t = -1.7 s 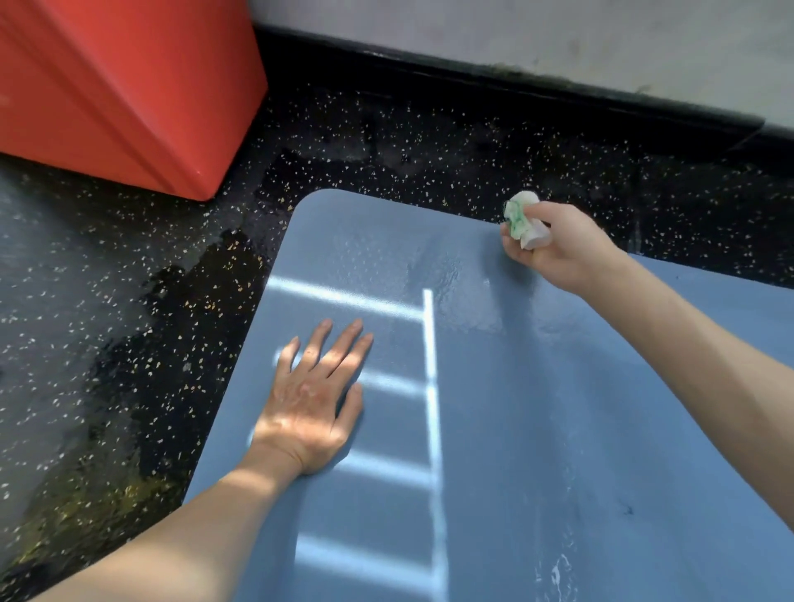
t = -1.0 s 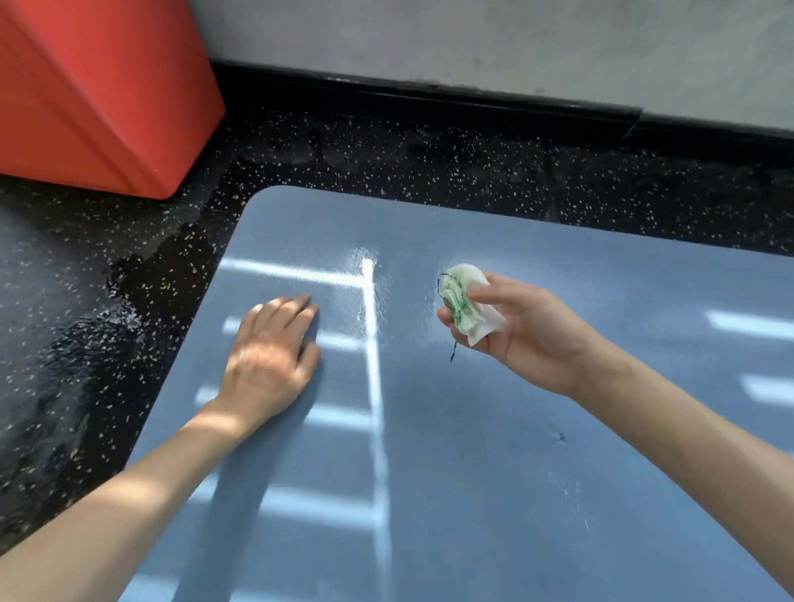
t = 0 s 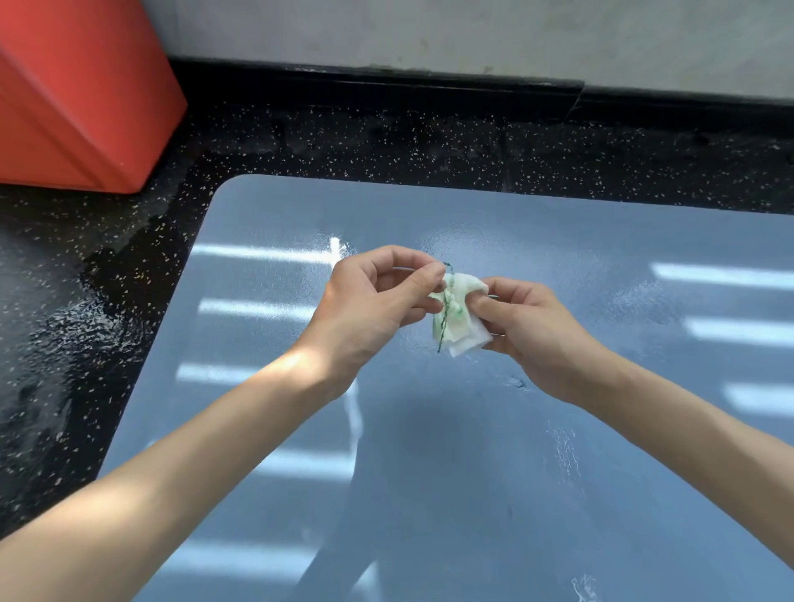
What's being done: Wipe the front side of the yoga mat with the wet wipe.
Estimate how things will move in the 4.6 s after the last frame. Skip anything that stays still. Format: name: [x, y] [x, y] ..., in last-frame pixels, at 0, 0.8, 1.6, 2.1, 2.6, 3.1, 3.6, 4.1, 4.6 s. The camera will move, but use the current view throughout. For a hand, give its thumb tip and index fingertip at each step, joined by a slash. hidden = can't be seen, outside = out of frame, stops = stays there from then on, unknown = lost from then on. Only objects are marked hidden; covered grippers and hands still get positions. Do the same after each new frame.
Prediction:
white wet wipe with green stains: [459, 313] [451, 319] [442, 315] [451, 306] [461, 316] [473, 321] [450, 301] [444, 314] [440, 333]
left hand: [441, 266]/[438, 272] [460, 314]/[450, 307] [446, 311]/[449, 298] [446, 295]/[448, 284] [448, 310]/[449, 301] [436, 322]/[473, 324] [437, 310]/[447, 299] [440, 346]/[439, 298] [431, 319]/[433, 321]
right hand: [465, 301]/[447, 302] [471, 313]/[450, 307] [463, 317]/[443, 315] [451, 318]/[437, 317] [466, 328]/[456, 309] [494, 307]/[492, 317] [466, 282]/[439, 294] [440, 306]/[445, 296] [429, 334]/[425, 337]

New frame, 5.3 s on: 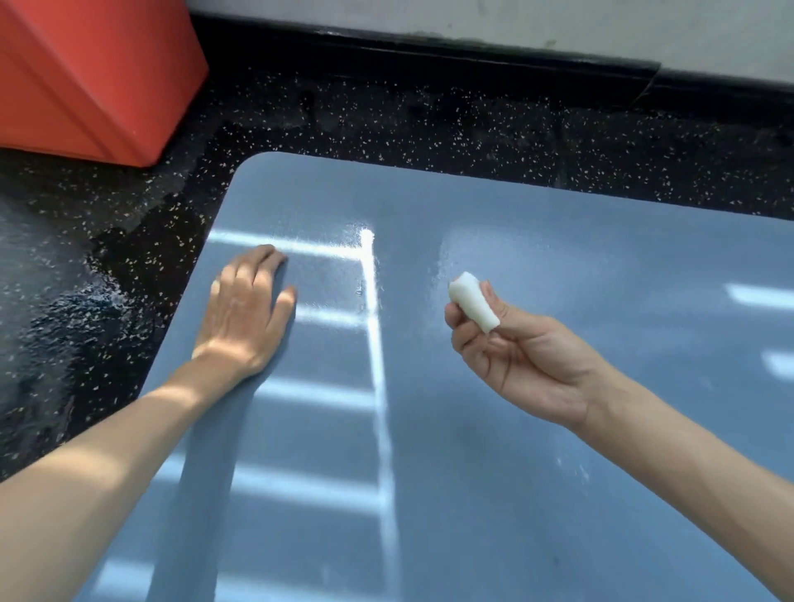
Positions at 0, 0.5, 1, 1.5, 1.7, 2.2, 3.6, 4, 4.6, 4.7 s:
white wet wipe with green stains: [473, 302] [400, 159] [390, 213] [392, 187] [392, 236] [382, 296] [387, 379] [370, 541] outside outside
left hand: [290, 285]/[276, 258] [286, 288]/[284, 253] [287, 288]/[285, 253] [286, 287]/[283, 251] [286, 284]/[284, 249] [287, 284]/[284, 247] [292, 294]/[278, 258] [306, 438]/[295, 385] [314, 506]/[301, 447] [314, 509]/[302, 447]
right hand: [477, 293]/[453, 298] [420, 158]/[421, 161] [417, 218]/[406, 223] [415, 183]/[410, 192] [406, 235]/[399, 239] [397, 292]/[391, 296] [405, 377]/[408, 382] [378, 528]/[363, 503] outside outside

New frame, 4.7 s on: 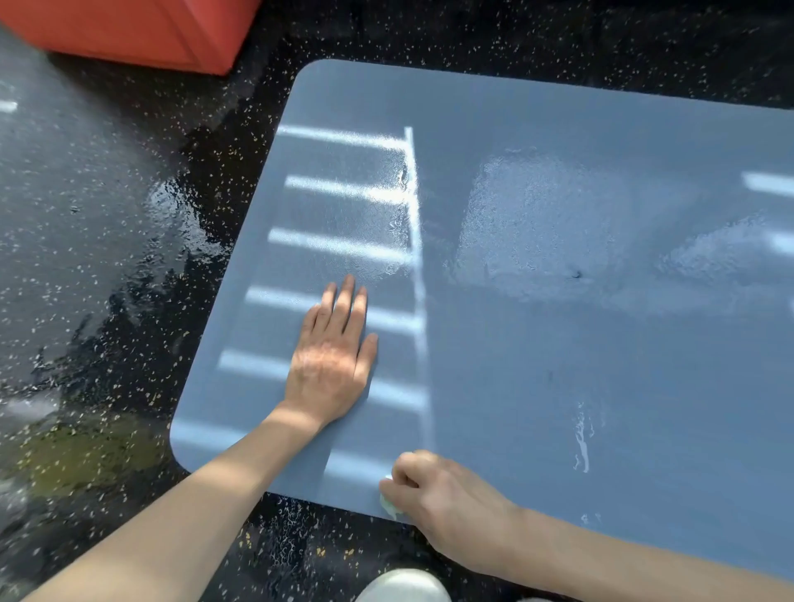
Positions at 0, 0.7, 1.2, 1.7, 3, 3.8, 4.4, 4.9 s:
white wet wipe with green stains: [388, 503] [429, 490] [433, 468] [448, 320] [462, 160] [495, 80] [505, 93] [502, 113]
left hand: [366, 332]/[356, 293] [365, 331]/[355, 292] [381, 303]/[371, 273] [415, 205]/[403, 176] [419, 168]/[415, 145] stops
right hand: [399, 496]/[405, 501] [444, 486]/[441, 489] [448, 471]/[442, 469] [466, 314]/[455, 313] [475, 153]/[468, 164] [511, 84]/[499, 95] [524, 96]/[511, 106] [518, 113]/[511, 122]

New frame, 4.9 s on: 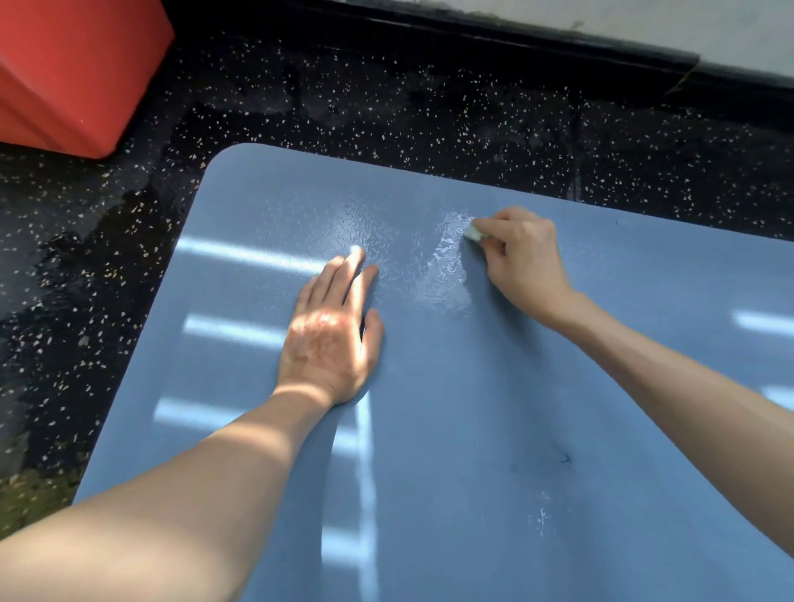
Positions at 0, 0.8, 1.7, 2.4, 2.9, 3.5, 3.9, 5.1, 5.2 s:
white wet wipe with green stains: [473, 232] [456, 366] [455, 585] outside outside outside outside [515, 453] [547, 363]
left hand: [368, 309]/[365, 270] [369, 308]/[365, 268] [370, 313]/[365, 272] [388, 450]/[377, 393] outside/[379, 547] outside/[378, 545] outside/[390, 540] [466, 314]/[460, 268] [468, 316]/[460, 270]
right hand: [492, 236]/[484, 243] [482, 366]/[457, 360] [487, 573]/[454, 565] outside outside outside outside [542, 459]/[521, 445] [569, 375]/[553, 364]

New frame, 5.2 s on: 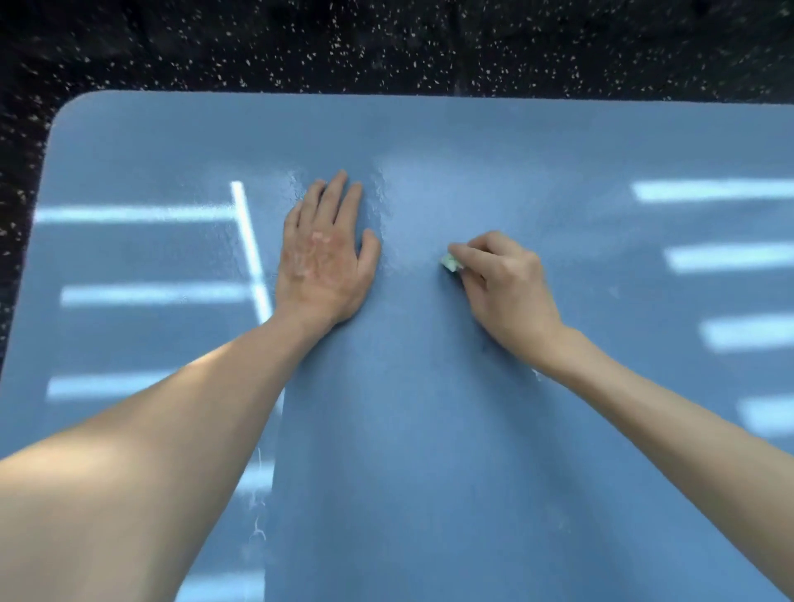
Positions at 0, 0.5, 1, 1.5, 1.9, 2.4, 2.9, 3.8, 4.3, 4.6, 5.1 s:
white wet wipe with green stains: [450, 262] [410, 263] [419, 91] [430, 107] [456, 96] [462, 157] [453, 137] [475, 302] [485, 425] [499, 506] outside
left hand: [365, 232]/[350, 188] [366, 233]/[350, 192] [367, 234]/[351, 190] [367, 230]/[352, 184] [368, 233]/[353, 189] [365, 228]/[352, 177] [365, 230]/[350, 177] [374, 250]/[354, 205] [445, 392]/[410, 330] [441, 389]/[411, 327] [432, 383]/[409, 329]
right hand: [472, 268]/[457, 262] [433, 254]/[413, 257] [440, 90]/[434, 106] [450, 105]/[440, 117] [484, 99]/[469, 107] [483, 156]/[479, 166] [480, 141]/[478, 153] [506, 301]/[490, 308] [514, 422]/[496, 424] [526, 502]/[506, 499] outside

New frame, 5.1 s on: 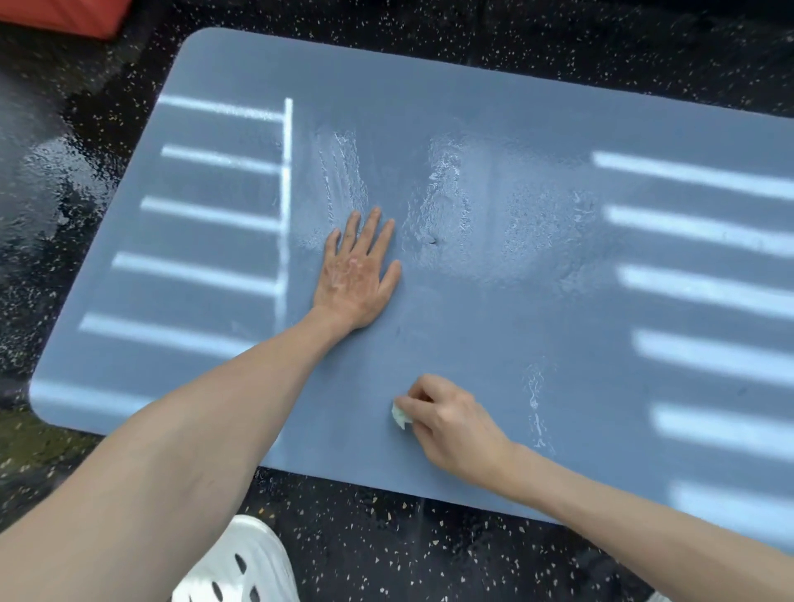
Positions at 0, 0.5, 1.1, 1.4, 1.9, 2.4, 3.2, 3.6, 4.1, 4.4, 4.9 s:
white wet wipe with green stains: [401, 416] [413, 488] [432, 471] [437, 430] [453, 306] [458, 260] [492, 74] [488, 107] [511, 88] [514, 84] [517, 95]
left hand: [392, 261]/[385, 220] [392, 261]/[385, 220] [392, 261]/[385, 219] [397, 261]/[385, 225] [432, 202]/[425, 164] [434, 174]/[427, 137] [438, 174]/[429, 146] stops
right hand: [424, 410]/[410, 414] [436, 475]/[423, 484] [455, 467]/[438, 472] [458, 428]/[442, 427] [478, 306]/[464, 307] [483, 257]/[468, 258] [506, 77]/[499, 87] [505, 109]/[495, 115] [528, 85]/[518, 96] [528, 85]/[518, 92] [528, 96]/[526, 110]

